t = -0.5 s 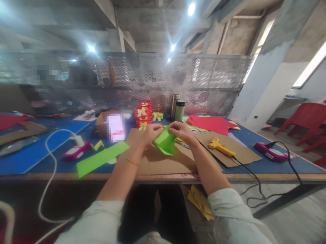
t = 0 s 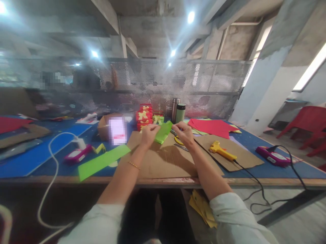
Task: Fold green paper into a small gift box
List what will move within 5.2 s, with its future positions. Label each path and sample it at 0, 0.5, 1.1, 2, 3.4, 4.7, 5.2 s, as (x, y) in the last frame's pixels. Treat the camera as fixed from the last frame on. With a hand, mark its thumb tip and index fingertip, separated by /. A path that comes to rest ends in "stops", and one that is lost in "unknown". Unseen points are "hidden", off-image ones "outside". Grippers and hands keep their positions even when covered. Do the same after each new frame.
green folded paper box: (164, 133) (167, 140) (166, 139) stops
left hand: (160, 127)/(160, 129) (168, 130)/(167, 132) (166, 129)/(164, 132) (166, 130)/(168, 133) (167, 133)/(171, 133) (164, 130)/(166, 131) (164, 129)/(165, 132)
right hand: (171, 125)/(173, 130) (167, 130)/(169, 131) (167, 131)/(167, 130) (169, 127)/(172, 135) (169, 132)/(172, 136) (167, 130)/(168, 132) (167, 129)/(169, 132)

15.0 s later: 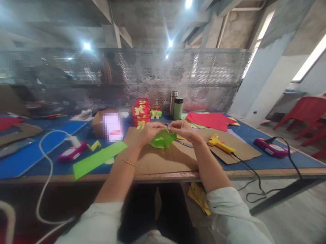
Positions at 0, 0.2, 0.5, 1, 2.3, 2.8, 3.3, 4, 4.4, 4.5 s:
left hand: (166, 129)/(167, 130) (165, 129)/(167, 129) (166, 130)/(167, 129) (166, 130)/(168, 130) (165, 128)/(165, 129) (163, 126)/(164, 128) (163, 126)/(165, 127) (163, 125)/(164, 127) (163, 125)/(165, 127) (161, 122)/(164, 124)
right hand: (166, 129)/(169, 133) (166, 129)/(169, 132) (165, 128)/(171, 133) (165, 129)/(170, 133) (166, 127)/(169, 129) (167, 122)/(167, 126) (165, 125)/(168, 129) stops

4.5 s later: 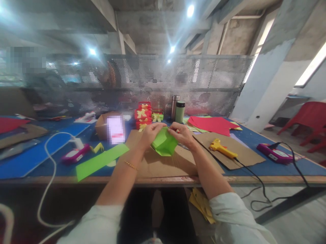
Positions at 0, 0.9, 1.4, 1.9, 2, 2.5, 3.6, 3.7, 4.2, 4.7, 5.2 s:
green folded paper box: (165, 142) (164, 141) (165, 142) (165, 143) (165, 143) (161, 136) (161, 139) (162, 136) (163, 133) (164, 137) (161, 136)
left hand: (163, 125)/(166, 128) (157, 118)/(162, 128) (166, 128)/(163, 131) (167, 129)/(167, 131) (166, 129)/(166, 131) (158, 123)/(157, 124) (159, 125)/(159, 128) (157, 123)/(157, 125) (167, 130)/(164, 132) (164, 133)/(163, 133) (164, 128)/(163, 132)
right hand: (168, 130)/(171, 134) (168, 129)/(171, 134) (167, 130)/(170, 134) (167, 129)/(171, 135) (168, 126)/(171, 134) (169, 125)/(169, 129) (168, 128)/(171, 132) (169, 127)/(172, 131) (164, 128)/(166, 131) (168, 126)/(165, 125) (167, 128)/(164, 128)

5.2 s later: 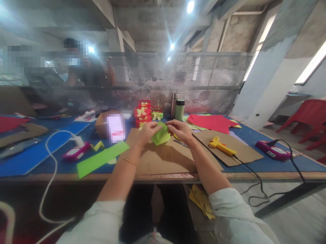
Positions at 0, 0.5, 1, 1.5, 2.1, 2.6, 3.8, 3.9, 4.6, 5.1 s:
green folded paper box: (161, 134) (163, 133) (167, 133) (169, 134) (169, 134) (169, 136) (166, 138) (165, 139) (165, 141) (166, 138)
right hand: (166, 126)/(164, 126) (167, 126)/(168, 129) (167, 126)/(168, 129) (170, 127)/(171, 132) (169, 129)/(170, 131) (171, 128)/(171, 130) (166, 127)/(167, 128) stops

